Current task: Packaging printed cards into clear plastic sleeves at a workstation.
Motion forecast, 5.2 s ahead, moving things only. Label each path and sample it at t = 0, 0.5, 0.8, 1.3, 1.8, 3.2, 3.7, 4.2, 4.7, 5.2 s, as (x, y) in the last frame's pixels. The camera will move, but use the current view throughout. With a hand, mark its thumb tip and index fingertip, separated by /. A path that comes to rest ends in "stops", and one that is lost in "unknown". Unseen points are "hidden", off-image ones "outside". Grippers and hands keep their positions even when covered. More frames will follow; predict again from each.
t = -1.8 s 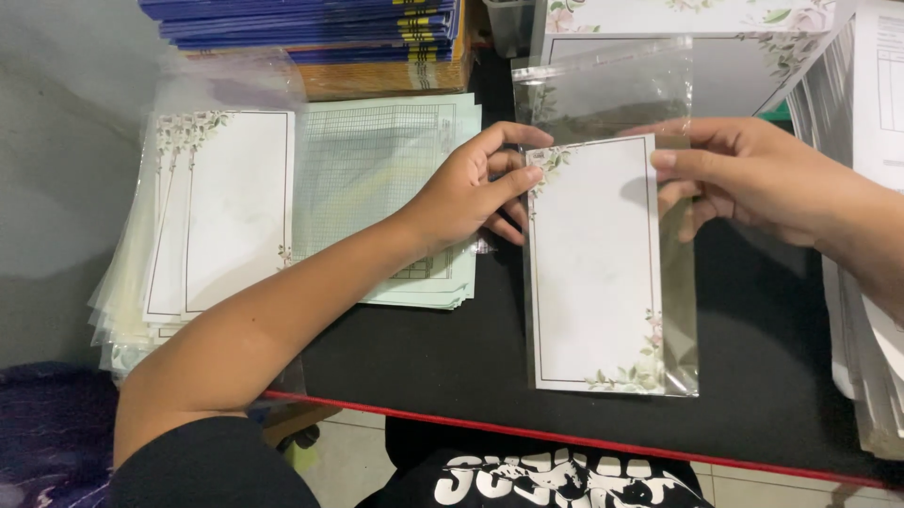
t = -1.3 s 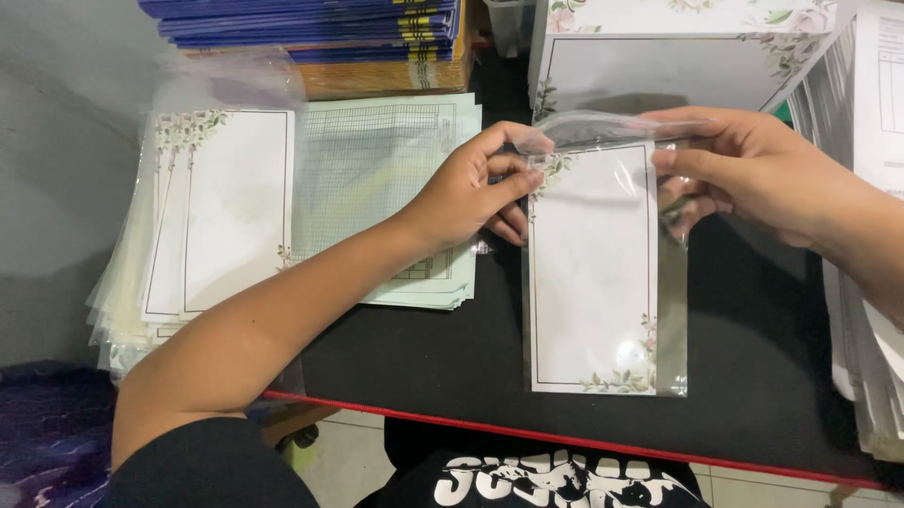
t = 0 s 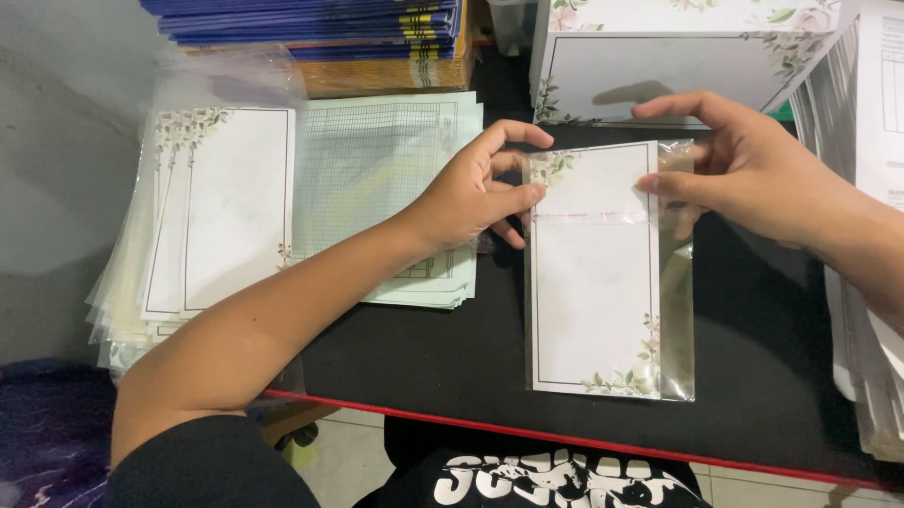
floral card in clear plastic sleeve: (602, 270) (602, 264) (603, 260) (603, 258) (603, 258) (611, 247) (613, 240) (612, 238) (610, 242) (588, 268)
left hand: (544, 191)/(548, 146) (546, 187)/(548, 139) (551, 175)/(552, 194) (552, 196)/(530, 209) (553, 197)/(529, 209) (554, 209)/(538, 222) (550, 202)/(536, 215) (548, 201)/(534, 213) (547, 199)/(542, 196) (551, 213)/(576, 199)
right hand: (647, 189)/(633, 118) (649, 183)/(634, 118) (650, 180)/(639, 112) (652, 182)/(640, 111) (652, 167)/(643, 191) (655, 164)/(652, 180) (660, 158)/(666, 177) (660, 155)/(664, 178) (720, 145)/(661, 129) (678, 176)/(650, 159)

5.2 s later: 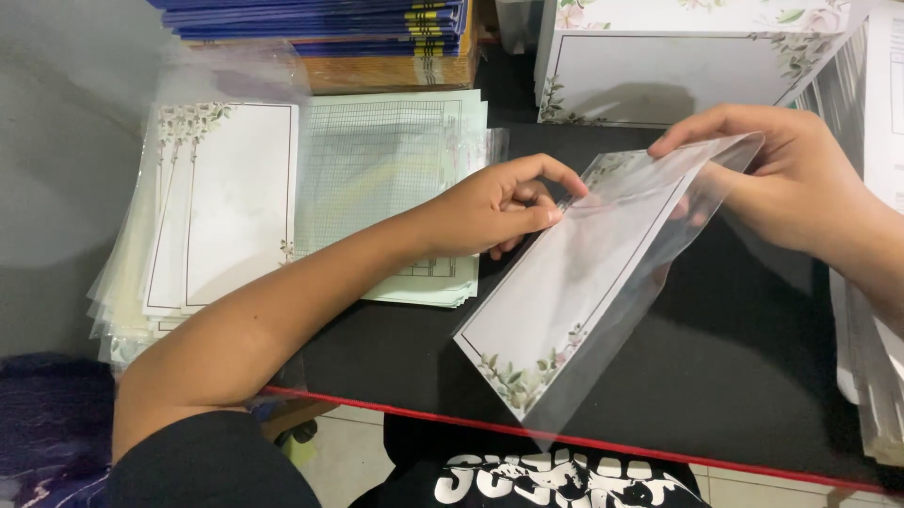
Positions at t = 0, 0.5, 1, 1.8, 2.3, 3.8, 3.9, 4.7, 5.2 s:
floral card in clear plastic sleeve: (593, 268) (587, 193) (583, 193) (583, 194) (565, 201) (517, 189) (500, 174) (291, 205) (192, 220)
left hand: (557, 212)/(582, 198) (552, 201)/(579, 199) (552, 201)/(579, 199) (550, 203)/(579, 199) (545, 233)/(563, 194) (444, 166)/(468, 133) (401, 140)/(421, 124) (139, 282)/(29, 238) (216, 298)/(229, 275)
right hand: (686, 177)/(658, 159) (665, 165)/(669, 179) (664, 162)/(671, 178) (664, 165)/(671, 181) (672, 151)/(685, 155) (600, 66)/(603, 40) (553, 39)/(571, 33) unknown

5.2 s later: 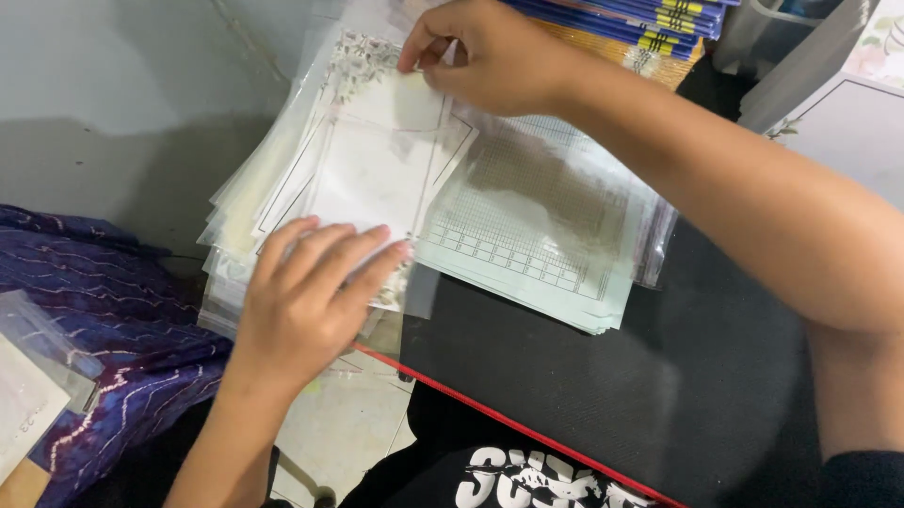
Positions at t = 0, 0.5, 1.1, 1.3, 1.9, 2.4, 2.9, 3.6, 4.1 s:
floral card in clear plastic sleeve: (370, 169) (365, 183) (352, 180) (360, 177) (354, 175) (366, 149) (343, 157) (356, 153) (367, 165)
pile of sleeved floral cards: (336, 176) (336, 176) (339, 192) (350, 189) (345, 188) (354, 168) (338, 175) (350, 173) (361, 175)
left hand: (368, 259)/(402, 244) (404, 302)/(329, 171) (376, 287)/(319, 169) (377, 290)/(322, 168) (372, 297)/(325, 177) (367, 246)/(313, 173) (363, 236)/(285, 184) (404, 256)/(315, 140) (407, 268)/(300, 122)
right hand: (438, 74)/(406, 74) (474, 220)/(315, 105) (435, 179)/(303, 114) (465, 172)/(290, 96) (451, 160)/(283, 103) (381, 73)/(403, 32) (416, 55)/(402, 43) (442, 101)/(442, 126) (514, 207)/(493, 159)

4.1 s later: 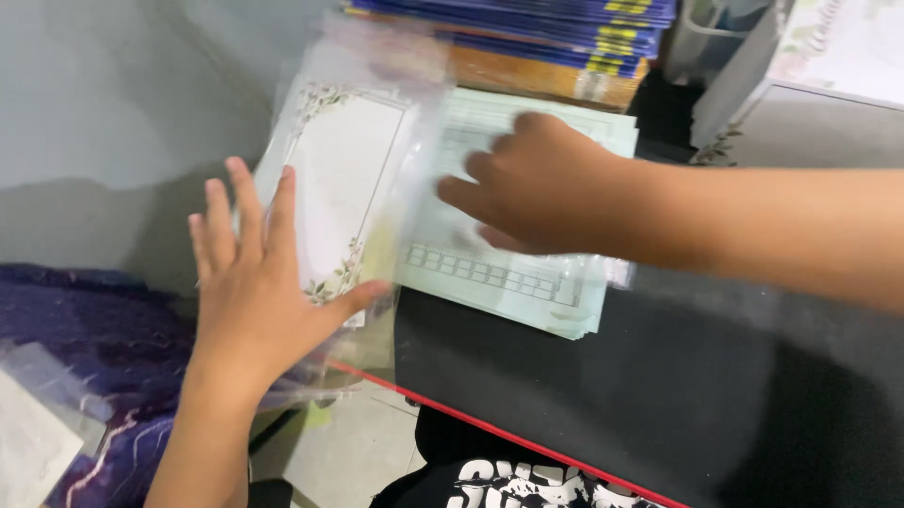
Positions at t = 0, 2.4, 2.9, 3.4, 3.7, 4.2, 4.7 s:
left hand: (385, 291)/(280, 168) (685, 440)/(680, 414) (687, 439)/(677, 412) (691, 443)/(681, 415) (702, 445)/(687, 416) (719, 414)/(697, 438) (829, 199)/(765, 81)

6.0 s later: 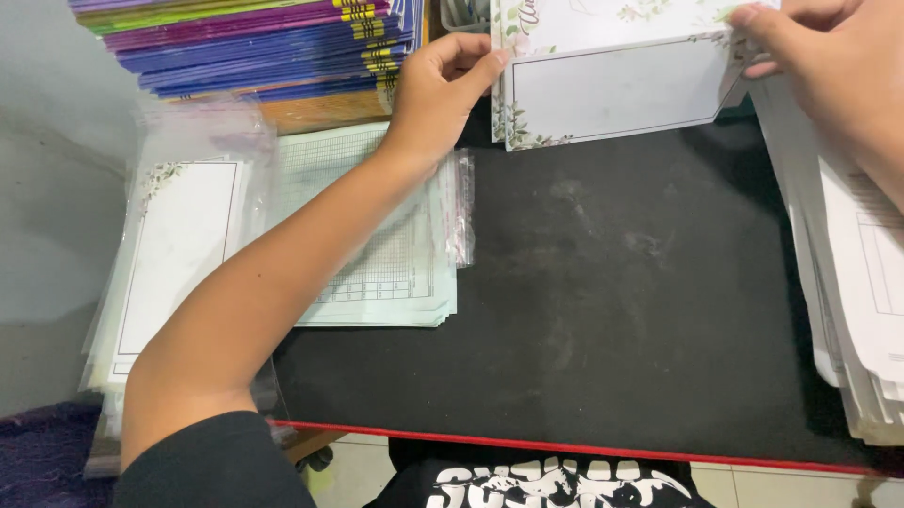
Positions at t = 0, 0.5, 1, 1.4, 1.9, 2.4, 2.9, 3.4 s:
bunch of folded floral invitation cards: (624, 59) (636, 60) (637, 65) (638, 67) (639, 62) (641, 66) (636, 68) (625, 77)
left hand: (507, 56)/(505, 52) (505, 74)/(490, 55) (513, 79)/(515, 85) (515, 74)/(505, 75) (513, 68)/(501, 70) (511, 71)/(486, 52) (523, 102)/(493, 44) (534, 74)/(543, 63)
right hand: (736, 13)/(740, 30) (771, 5)/(774, 17) (781, 1)/outside (772, 1)/outside outside (781, 0)/(788, 9) (757, 3)/(770, 51) (716, 64)/(733, 28)

